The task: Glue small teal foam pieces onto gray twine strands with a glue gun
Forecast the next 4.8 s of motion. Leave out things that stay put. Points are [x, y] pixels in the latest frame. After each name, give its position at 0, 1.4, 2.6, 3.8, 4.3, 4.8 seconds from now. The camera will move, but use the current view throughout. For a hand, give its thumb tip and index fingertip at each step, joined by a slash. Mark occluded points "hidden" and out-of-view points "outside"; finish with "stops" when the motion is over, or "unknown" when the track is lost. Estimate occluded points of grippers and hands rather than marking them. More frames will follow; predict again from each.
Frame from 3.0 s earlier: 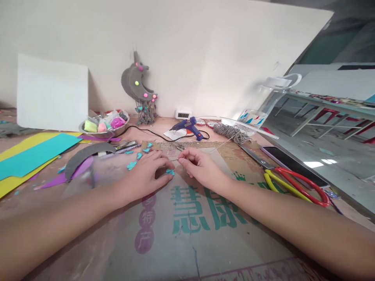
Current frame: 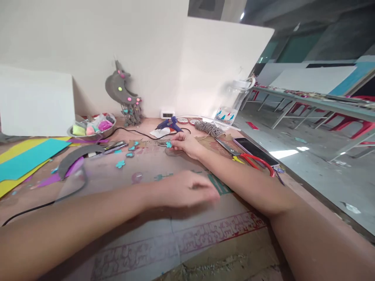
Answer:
small teal foam flower: [169, 144] [155, 156] [154, 160] stops
small thread snips: [160, 144] [160, 144] [160, 144] [166, 143] [165, 131] [157, 149]
left hand: [214, 195]/[213, 208] [148, 153]/[153, 152] [152, 154]/[158, 153] [151, 148]/[151, 155] [149, 146]/[148, 153] [149, 146]/[148, 152]
right hand: [170, 144]/[173, 142] [158, 153]/[161, 152] [156, 155]/[154, 157] [172, 145]/[169, 145] [171, 136]/[169, 136] [160, 152]/[160, 154]

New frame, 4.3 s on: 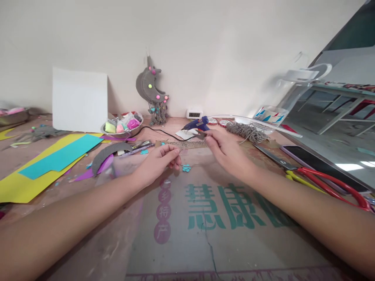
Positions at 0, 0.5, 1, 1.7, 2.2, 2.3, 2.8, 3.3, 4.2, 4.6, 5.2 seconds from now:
small teal foam flower: [186, 168] [186, 168] [186, 167] [187, 168] [184, 167] [183, 168] [187, 168] [188, 168] [181, 153] [185, 160] [187, 157]
small thread snips: [200, 133] [190, 154] [189, 153] [201, 140] [198, 142] [197, 143] [192, 145] stops
left hand: [182, 151]/[179, 158] [182, 151]/[179, 157] [183, 151]/[181, 157] [184, 151]/[183, 155] [186, 155]/[187, 156] [187, 156]/[188, 157] [189, 172]/[192, 165] [189, 169]/[191, 165] [181, 154]/[182, 150] [185, 157]/[186, 156] [184, 157]/[185, 161]
right hand: [208, 140]/[203, 139] [193, 158]/[192, 160] [193, 158]/[188, 159] [205, 146]/[198, 134] [186, 163]/[184, 144] [186, 164]/[182, 148] [200, 147]/[196, 152] [196, 153]/[192, 159] [195, 153]/[191, 159] [192, 156]/[186, 157] [190, 157]/[190, 162]

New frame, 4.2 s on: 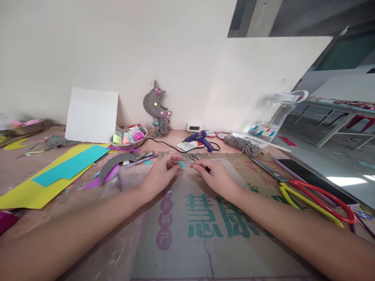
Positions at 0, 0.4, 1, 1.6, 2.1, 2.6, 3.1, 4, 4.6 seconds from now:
left hand: [182, 166]/[183, 161] [186, 169]/[187, 167] [184, 169]/[185, 172] [184, 168]/[184, 173] [182, 164]/[180, 169] [183, 166]/[180, 173] [183, 166]/[179, 173] [184, 169]/[183, 175] [184, 167]/[182, 176]
right hand: [195, 165]/[190, 170] [191, 168]/[186, 168] [190, 168]/[190, 173] [192, 170]/[190, 166] [199, 163]/[192, 163] [194, 166]/[191, 168] [203, 155]/[199, 155] [191, 170]/[187, 170] [190, 169]/[190, 174]

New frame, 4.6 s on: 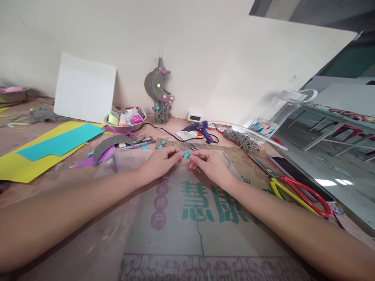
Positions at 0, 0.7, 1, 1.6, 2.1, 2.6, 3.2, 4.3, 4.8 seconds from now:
small teal foam flower: [186, 155] [184, 158] [184, 160] [185, 168] [183, 167] [184, 167] hidden [187, 168] [185, 160]
left hand: [185, 154]/[181, 162] [186, 161]/[191, 156] [187, 164]/[190, 153] [188, 161]/[183, 163] [180, 153]/[180, 157] [166, 140]/[166, 150] [206, 180]/[205, 191] [187, 168]/[188, 165] [183, 157]/[185, 158]
right hand: [190, 157]/[188, 162] [189, 160]/[187, 167] [190, 159]/[188, 165] [189, 165]/[188, 166] [188, 165]/[188, 166] [190, 161]/[188, 163] [192, 162]/[189, 162] [192, 155]/[188, 155] [194, 155]/[188, 154]

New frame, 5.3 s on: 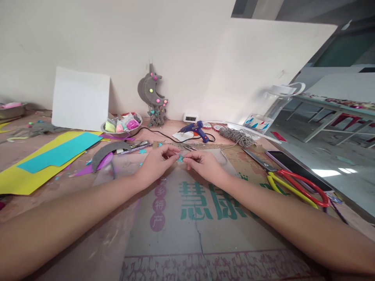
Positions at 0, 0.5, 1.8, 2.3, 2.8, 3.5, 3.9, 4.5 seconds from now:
left hand: [179, 155]/[180, 153] [183, 161]/[181, 157] [175, 152]/[178, 155] [179, 160]/[177, 166] [159, 142]/[162, 148] [180, 157]/[181, 160] [178, 154]/[178, 159] [181, 156]/[182, 161]

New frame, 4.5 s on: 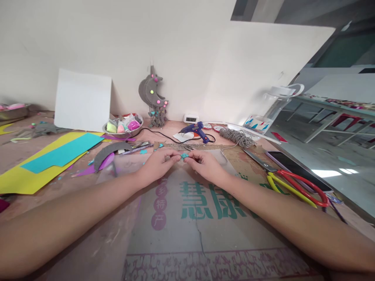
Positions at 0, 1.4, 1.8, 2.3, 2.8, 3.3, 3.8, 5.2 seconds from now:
small teal foam flower: [184, 155] [177, 149] [178, 151] [180, 153] [176, 147] stops
blue hot glue gun: [196, 129] [196, 129] [195, 129] [200, 123] [214, 138] [206, 156] stops
left hand: [181, 156]/[182, 161] [173, 146]/[171, 155] [173, 149]/[174, 155] [176, 152]/[177, 156] [173, 147]/[170, 154] stops
right hand: [186, 159]/[186, 164] [198, 147]/[195, 150] [199, 137]/[201, 131] [196, 131]/[197, 131] [204, 144]/[204, 145] [197, 160]/[199, 161] stops

